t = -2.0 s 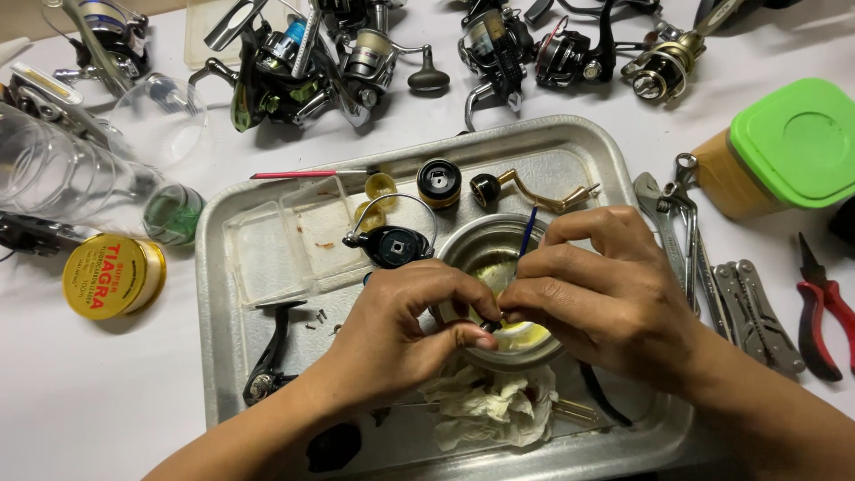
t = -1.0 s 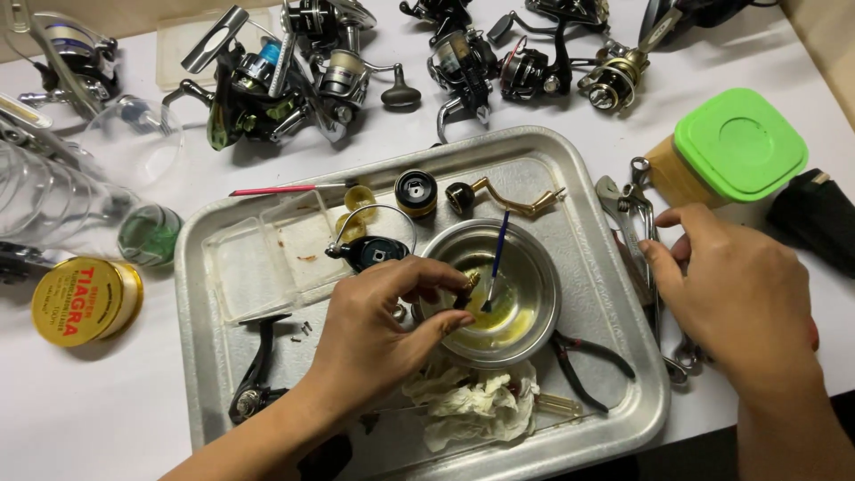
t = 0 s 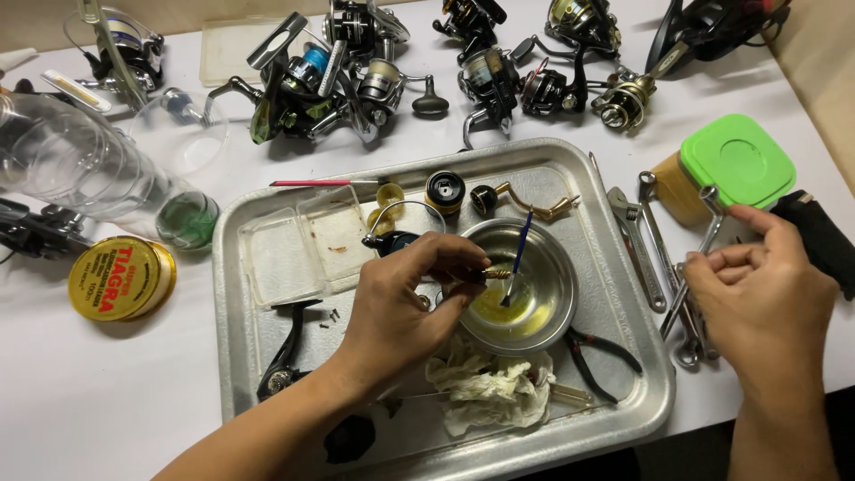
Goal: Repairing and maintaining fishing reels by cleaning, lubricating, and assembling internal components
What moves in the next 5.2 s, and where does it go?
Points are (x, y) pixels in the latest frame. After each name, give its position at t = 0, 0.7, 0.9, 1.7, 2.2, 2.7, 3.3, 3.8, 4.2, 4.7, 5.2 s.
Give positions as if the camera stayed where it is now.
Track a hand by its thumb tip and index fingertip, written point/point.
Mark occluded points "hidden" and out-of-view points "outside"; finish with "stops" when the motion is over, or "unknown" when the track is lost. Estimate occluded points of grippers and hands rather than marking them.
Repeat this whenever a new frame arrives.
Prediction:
small brass pinion gear assembly: (490, 274) (480, 269) (480, 268) (496, 295) (502, 295) (498, 294) (483, 274) (503, 265) (495, 260) (506, 269) (501, 252)
double-ended ring wrench: (691, 265) (736, 289) (644, 324) (558, 375) (558, 388) (554, 379) (555, 348) (499, 355) (450, 369) (424, 362) (411, 351)
left hand: (471, 292)/(485, 261) (471, 287)/(472, 252) (467, 292)/(473, 258) (493, 310)/(496, 286) (497, 310)/(498, 296) (500, 313)/(512, 281) (497, 292)/(512, 270) (508, 282)/(524, 266) (491, 283)/(515, 256) (495, 290)/(519, 264) (482, 276)/(505, 249)
right hand: (696, 255)/(734, 215) (740, 272)/(755, 216) (644, 316)/(635, 264) (536, 350)/(515, 312) (530, 358)/(507, 321) (519, 364)/(498, 336) (503, 356)/(525, 336) (650, 271)/(636, 256) (647, 268)/(644, 243) (645, 264)/(647, 231) (648, 273)/(658, 236)

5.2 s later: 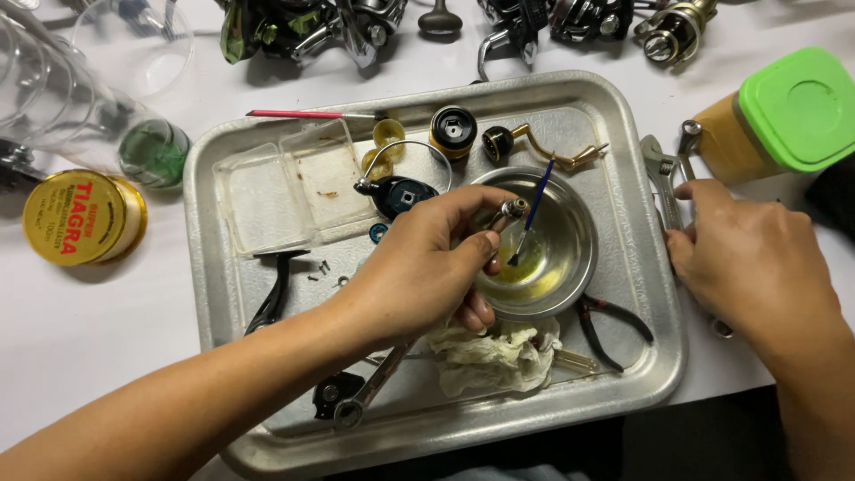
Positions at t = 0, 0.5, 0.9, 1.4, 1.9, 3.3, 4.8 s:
small brass pinion gear assembly: (516, 208) (511, 190) (502, 189) (497, 188) (513, 209) (548, 232) (583, 232)
double-ended ring wrench: (405, 345) (398, 327) (386, 330) (382, 324) (401, 336) (415, 362) (519, 249)
adjustable wrench: (664, 191) (664, 191) (657, 216) (668, 219) (728, 177) (733, 228) (655, 200)
left hand: (492, 236)/(520, 205) (474, 226)/(517, 181) (460, 228)/(506, 181) (464, 221)/(507, 183) (493, 236)/(522, 202) (523, 251)/(556, 232) (565, 248)/(572, 250)
right hand: (674, 237)/(691, 196) (669, 237)/(679, 192) (674, 240)/(686, 206) (676, 233)/(688, 201) (750, 201)/(756, 195) (715, 259)/(697, 236) (583, 244)/(581, 218)

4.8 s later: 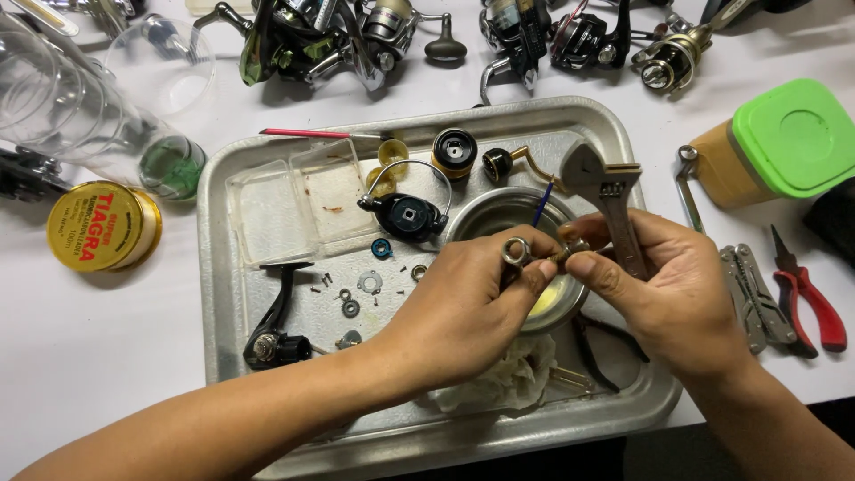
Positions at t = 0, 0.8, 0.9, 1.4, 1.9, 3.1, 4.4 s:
small brass pinion gear assembly: (572, 250) (578, 260) (580, 264) (572, 261) (586, 263) (580, 265) (562, 261)
double-ended ring wrench: (508, 265) (509, 266) (511, 272) (514, 286) (489, 358) (498, 353) (498, 361)
adjustable wrench: (617, 220) (615, 227) (621, 231) (618, 227) (633, 233) (616, 247) (586, 243)
left hand: (551, 265)/(559, 267) (558, 273)/(559, 290) (557, 271)/(561, 295) (570, 275)/(566, 294) (571, 267)/(571, 311) (553, 247)/(549, 308) (543, 248)/(546, 287)
right hand: (573, 261)/(571, 236) (572, 273)/(571, 251) (574, 276)/(576, 251) (572, 274)/(573, 250) (583, 277)/(582, 253) (578, 273)/(577, 254) (564, 272)/(563, 259)

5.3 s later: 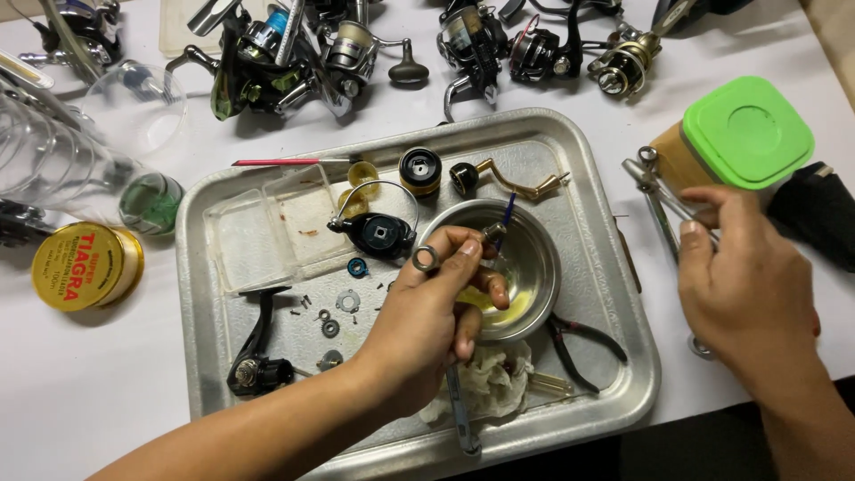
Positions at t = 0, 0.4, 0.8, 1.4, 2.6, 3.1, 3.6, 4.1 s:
small brass pinion gear assembly: (492, 238) (483, 220) (480, 201) (509, 172) (493, 271) (496, 275) stops
double-ended ring wrench: (450, 361) (456, 355) (452, 344) (505, 302) (686, 247) stops
adjustable wrench: (675, 204) (640, 214) (633, 222) (635, 232) stops
left hand: (473, 238)/(483, 250) (470, 224)/(477, 237) (463, 210)/(472, 224) (492, 195)/(503, 195) (483, 274)/(485, 262) (483, 272)/(465, 289) (484, 275)/(481, 270) (491, 281)/(481, 270)
right hand: (693, 229)/(692, 194) (652, 244)/(666, 217) (639, 254)/(646, 235) (527, 343)/(538, 319) (502, 301)/(499, 258) (487, 284)/(495, 269) (492, 286)/(498, 265) (496, 291)/(502, 271)

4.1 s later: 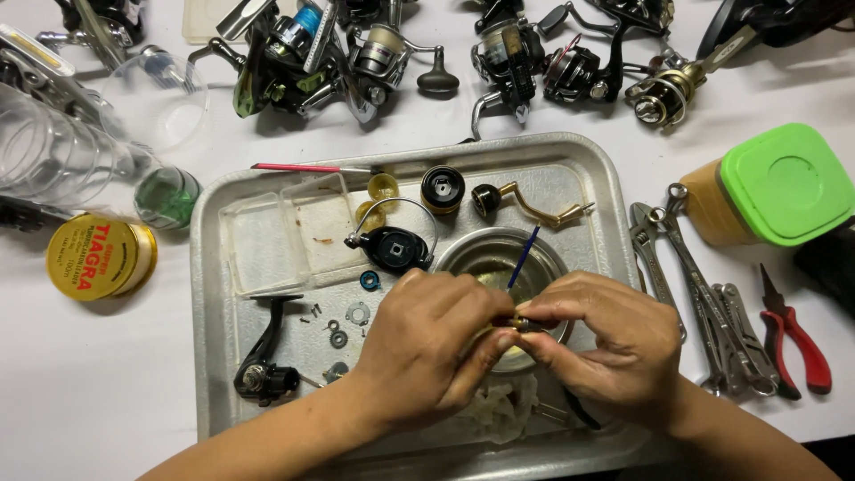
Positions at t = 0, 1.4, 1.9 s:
left hand: (514, 333)/(502, 314) (507, 332)/(493, 325) (502, 318)/(488, 326)

